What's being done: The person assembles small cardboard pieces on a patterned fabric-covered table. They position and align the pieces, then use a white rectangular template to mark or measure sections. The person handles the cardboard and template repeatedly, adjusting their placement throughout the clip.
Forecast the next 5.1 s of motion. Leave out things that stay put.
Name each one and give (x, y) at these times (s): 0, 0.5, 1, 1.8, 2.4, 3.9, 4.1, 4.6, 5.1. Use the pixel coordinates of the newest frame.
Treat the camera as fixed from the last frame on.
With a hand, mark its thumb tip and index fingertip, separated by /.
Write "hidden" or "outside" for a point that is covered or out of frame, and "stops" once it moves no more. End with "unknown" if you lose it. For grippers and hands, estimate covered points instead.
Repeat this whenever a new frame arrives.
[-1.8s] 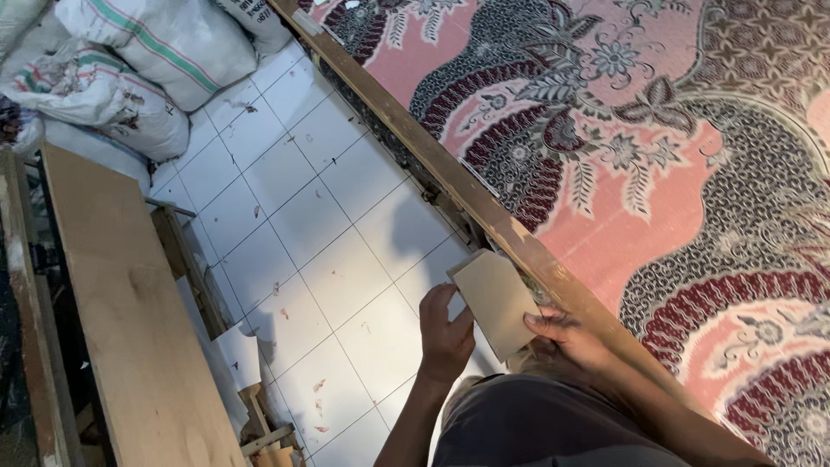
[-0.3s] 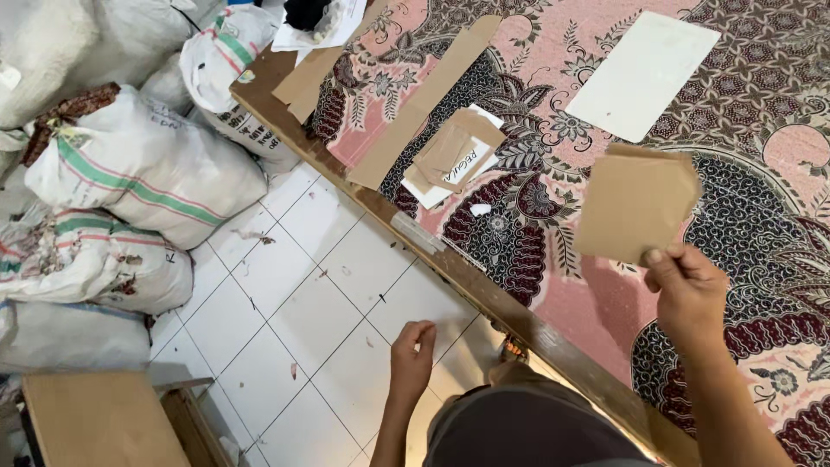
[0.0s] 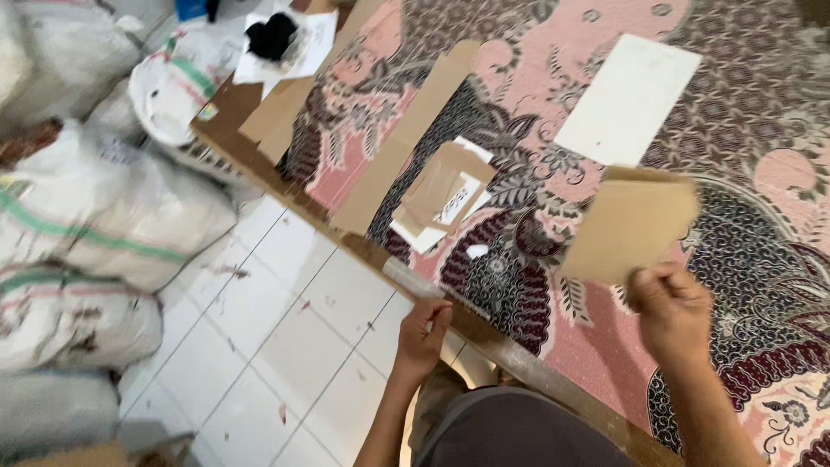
pocket-shaped cardboard pieces: (629, 227) (459, 196) (395, 128) (392, 134) stops
cardboard frame with cut-out window: (460, 169) (460, 169) (460, 169) (461, 175) (472, 175) (486, 195) (485, 203) (486, 190) (486, 190)
cardboard rectangle with rounded corners: hidden hidden hidden hidden (457, 195) (440, 174) (440, 173) (458, 181) (456, 205)
short cardboard strip: hidden hidden hidden hidden hidden (450, 127) (437, 148) (428, 128) (418, 105)
left hand: (448, 313)/(448, 308) (440, 212)/(447, 215) (382, 135)/(380, 118) (436, 196)/(431, 184) (441, 195)/(439, 196) (425, 161)/(431, 158) (417, 151)/(420, 152) (427, 160)/(429, 163) (440, 191)/(438, 193)
right hand: (640, 276)/(633, 280) (511, 268)/(503, 271) (518, 291)/(515, 281) (458, 217)/(466, 213) (449, 197)/(455, 197) (479, 215)/(480, 215) (471, 225)/(475, 220) (447, 207)/(454, 201) (462, 207)/(476, 198)

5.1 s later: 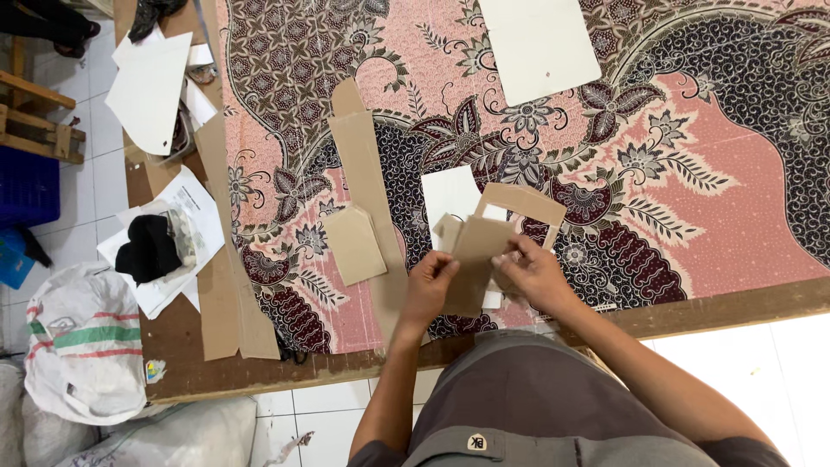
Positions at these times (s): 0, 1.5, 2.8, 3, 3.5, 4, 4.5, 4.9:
cardboard rectangle with rounded corners: (477, 259) (505, 269) outside outside (387, 10) stops
small white chalk: hidden hidden hidden hidden hidden (620, 280) (618, 306) (632, 305)
left hand: (456, 262)/(455, 266) (449, 265)/(448, 273) (451, 255)/(455, 250) (449, 254)/(453, 248) (451, 255)/(455, 248) (456, 253)/(459, 245) (460, 259)/(463, 250) (447, 263)/(450, 252)
right hand: (496, 262)/(496, 241) (531, 244)/(526, 247) outside outside (568, 196)/(566, 197) (627, 282)/(616, 273) (625, 296)/(617, 292) (635, 295)/(629, 290)

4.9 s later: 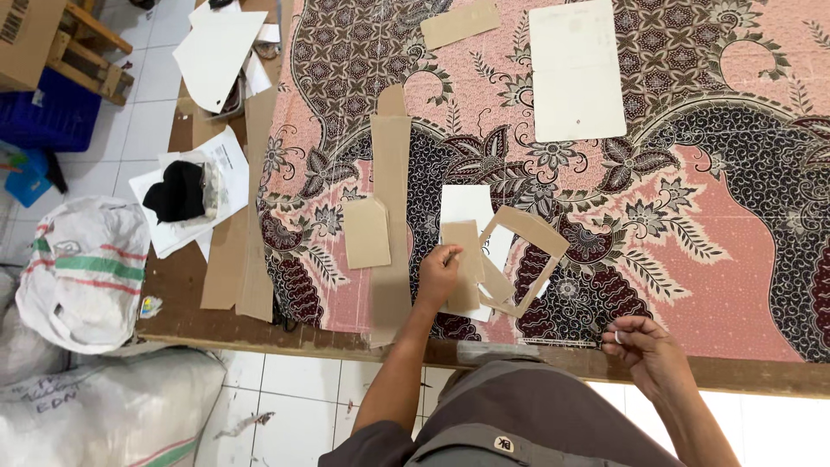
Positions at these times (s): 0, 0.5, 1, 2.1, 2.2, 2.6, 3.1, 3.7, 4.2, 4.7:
plain cardboard rectangle: (460, 265) (437, 261) (413, 225) (464, 280) stops
long cardboard strip with square end: (392, 227) (392, 227) (381, 178) (360, 226) stops
long cardboard strip with rounded tip: (392, 101) (392, 101) (384, 97) (372, 149) stops
small white chalk: (617, 337) hidden hidden (646, 325) (647, 326) (664, 332) (667, 331) (671, 330) stops
left hand: (454, 257)/(459, 248) (430, 249)/(433, 237) (404, 212)/(409, 203) (456, 269)/(455, 250) (455, 269)/(453, 252) (453, 271)/(450, 254) stops
right hand: (623, 329)/(618, 323) (631, 325)/(625, 318) (633, 322)/(630, 318) (645, 322)/(641, 315) (646, 326)/(642, 317) (657, 332)/(660, 326) (657, 333)/(659, 326) (662, 328)/(665, 321) stops

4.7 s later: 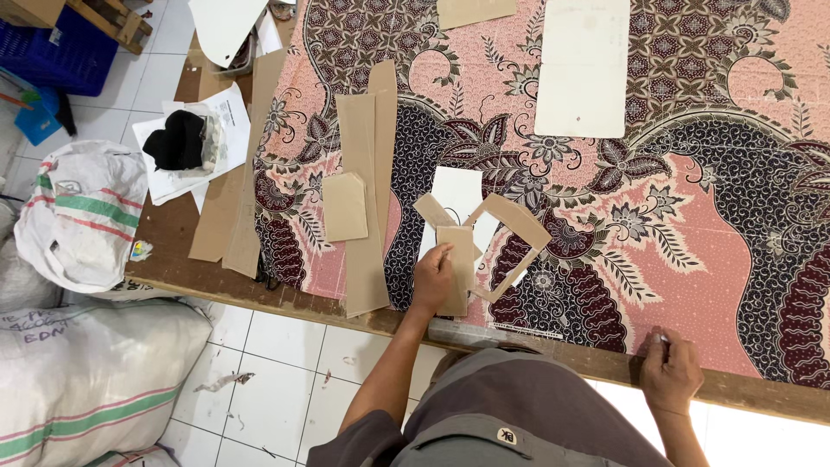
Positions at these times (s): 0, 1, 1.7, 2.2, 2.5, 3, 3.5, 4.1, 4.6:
plain cardboard rectangle: (455, 269) (453, 268) (456, 271) (453, 271) (456, 271) (465, 271) (527, 291) (539, 288) (543, 284)
left hand: (446, 257)/(450, 245) (447, 255)/(450, 243) (447, 258)/(449, 246) (448, 260)/(451, 247) (450, 262)/(451, 249) (462, 261)/(451, 231) (523, 278)/(507, 249) (531, 286)/(519, 258) (537, 283)/(525, 257)
right hand: (655, 336)/(660, 335) (653, 335)/(659, 332) (654, 337)/(660, 331) (654, 335)/(659, 326) (666, 348)/(672, 340) (821, 379)/(827, 380) (804, 359)/(812, 355) (814, 357)/(818, 358) outside

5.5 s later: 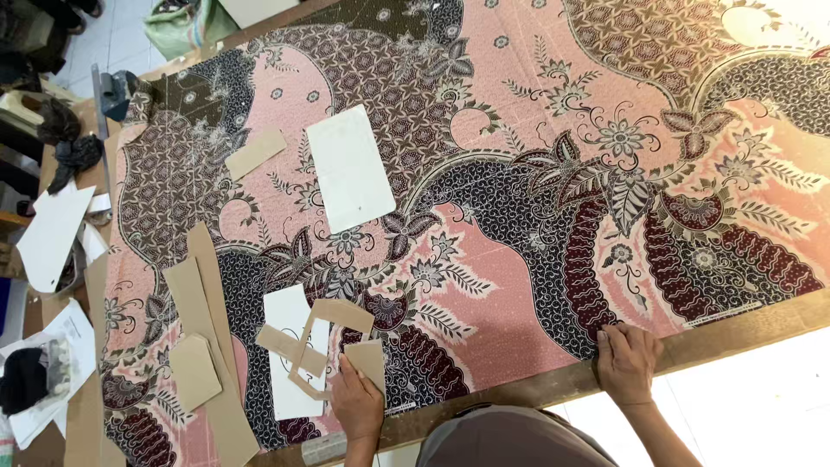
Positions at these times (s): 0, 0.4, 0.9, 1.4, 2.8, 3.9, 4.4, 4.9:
plain cardboard rectangle: (367, 370) (364, 365) (364, 358) (362, 356) (360, 378) (360, 391) (365, 389) (367, 391)
left hand: (362, 374)/(339, 355) (361, 369)/(339, 352) (357, 363)/(336, 347) (358, 358)/(338, 341) (355, 383)/(337, 363) (357, 392)/(338, 373) stops
right hand: (599, 334)/(603, 328) (597, 328)/(601, 320) (596, 319)/(600, 313) (599, 325)/(601, 322) outside (648, 465)/(644, 463) outside/(643, 466) (679, 452)/(675, 445)

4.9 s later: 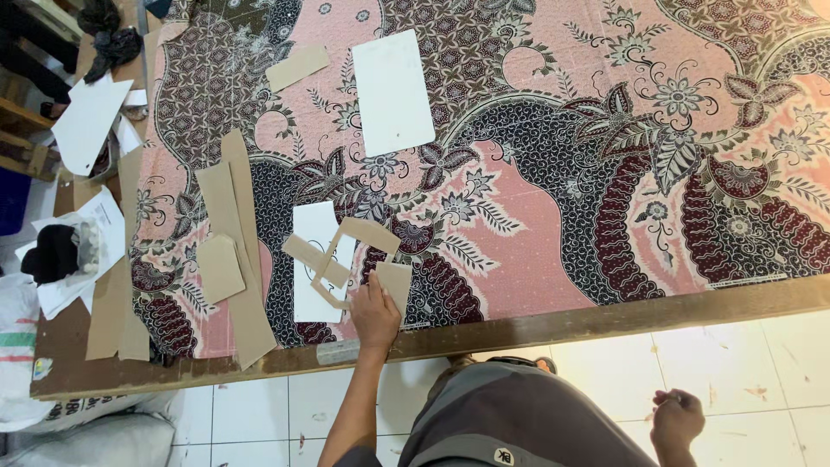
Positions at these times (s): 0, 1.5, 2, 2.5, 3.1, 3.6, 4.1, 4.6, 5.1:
plain cardboard rectangle: (392, 292) (391, 285) (391, 288) (394, 283) (394, 288) (395, 290) (396, 289) (401, 286) (484, 284)
left hand: (387, 291)/(372, 270) (385, 288)/(371, 267) (388, 291)/(372, 269) (387, 286)/(374, 264) (386, 287)/(376, 267) (385, 288)/(378, 270) (387, 287)/(379, 269) (395, 282)/(393, 272) (470, 265)/(471, 258)
right hand: (675, 386)/(672, 380) (589, 286)/(595, 277) (590, 287)/(594, 279) (595, 287)/(596, 283) (601, 287)/(600, 285) (600, 287)/(601, 288) (601, 290)/(601, 289) (609, 299)/(609, 295) (519, 305)/(509, 306)

